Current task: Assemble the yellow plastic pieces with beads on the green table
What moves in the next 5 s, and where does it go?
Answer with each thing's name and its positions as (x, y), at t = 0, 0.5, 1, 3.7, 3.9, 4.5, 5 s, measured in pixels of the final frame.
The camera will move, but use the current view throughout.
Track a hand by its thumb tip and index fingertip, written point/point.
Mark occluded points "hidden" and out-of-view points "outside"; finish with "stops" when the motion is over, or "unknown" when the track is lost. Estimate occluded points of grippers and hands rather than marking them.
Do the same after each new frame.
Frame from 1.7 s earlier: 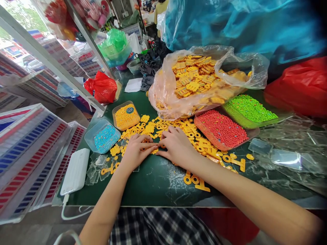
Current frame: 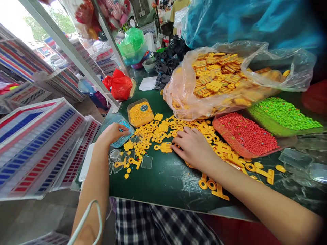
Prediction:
left hand: (131, 133)/(127, 134) (151, 131)/(149, 133) (168, 149)/(168, 151) (220, 138)/(212, 133) (173, 132)/(170, 134) (169, 149)/(167, 152) (167, 144)/(164, 147)
right hand: (171, 145)/(175, 146) (176, 140)/(177, 143) (176, 137)/(178, 140) (220, 122)/(212, 123) (182, 138)/(179, 138) (176, 159)/(179, 157) (177, 159)/(180, 158)

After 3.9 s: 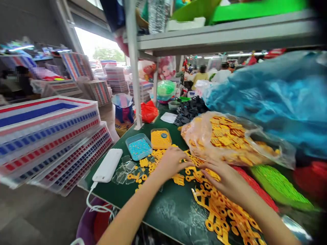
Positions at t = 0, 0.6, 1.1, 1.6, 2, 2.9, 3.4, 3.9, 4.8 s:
left hand: (195, 163)/(190, 164) (187, 177)/(183, 179) (185, 172)/(180, 174) (187, 180)/(184, 181) (186, 175)/(182, 175) (184, 178)/(182, 179) (184, 177)/(181, 179) (183, 178)/(182, 179) (184, 173)/(183, 176)
right hand: (202, 170)/(197, 170) (190, 188)/(192, 188) (190, 189)/(192, 190) (189, 189)/(189, 187) (189, 189)/(190, 187) (187, 182)/(189, 186) (187, 181)/(188, 188) (187, 181)/(188, 186) (182, 181)/(182, 182)

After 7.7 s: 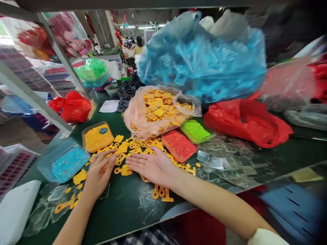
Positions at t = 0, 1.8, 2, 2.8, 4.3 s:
left hand: (115, 159)/(121, 156) (98, 160)/(104, 161) (100, 159)/(105, 160) (127, 176)/(130, 167) (129, 174)/(128, 174)

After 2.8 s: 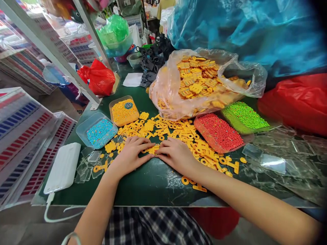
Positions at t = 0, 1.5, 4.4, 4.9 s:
left hand: (154, 154)/(156, 146) (156, 153)/(155, 152) (146, 136)/(148, 133) (144, 141)/(147, 142)
right hand: (155, 156)/(156, 156) (159, 154)/(161, 155) (271, 81)/(251, 96) unknown

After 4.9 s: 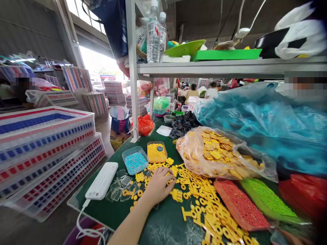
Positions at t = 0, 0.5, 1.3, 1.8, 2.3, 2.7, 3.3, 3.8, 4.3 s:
clear square plastic cover: hidden hidden hidden hidden hidden hidden (181, 182) (178, 191) (178, 190)
left hand: (175, 180)/(176, 182) (181, 186)/(183, 181) (194, 193)/(186, 189) (184, 187)/(182, 185) (180, 196)/(177, 187) (178, 206)/(173, 192) (185, 184)/(180, 179) (179, 195)/(179, 186) (177, 193)/(178, 184)

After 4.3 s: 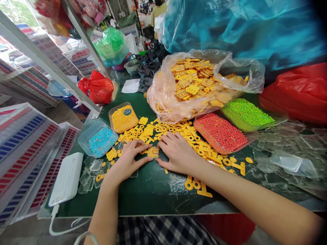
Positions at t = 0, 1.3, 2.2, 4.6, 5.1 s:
small yellow plastic piece: hidden hidden (164, 167) (172, 182) (172, 183)
left hand: (152, 157)/(154, 146) (142, 148)/(139, 128) (165, 174)/(161, 168) (173, 191)/(180, 188) (174, 192)/(176, 191)
right hand: (155, 157)/(160, 150) (177, 76)/(181, 88) (187, 171)/(187, 153) (197, 147)/(196, 131) (201, 147)/(188, 135)

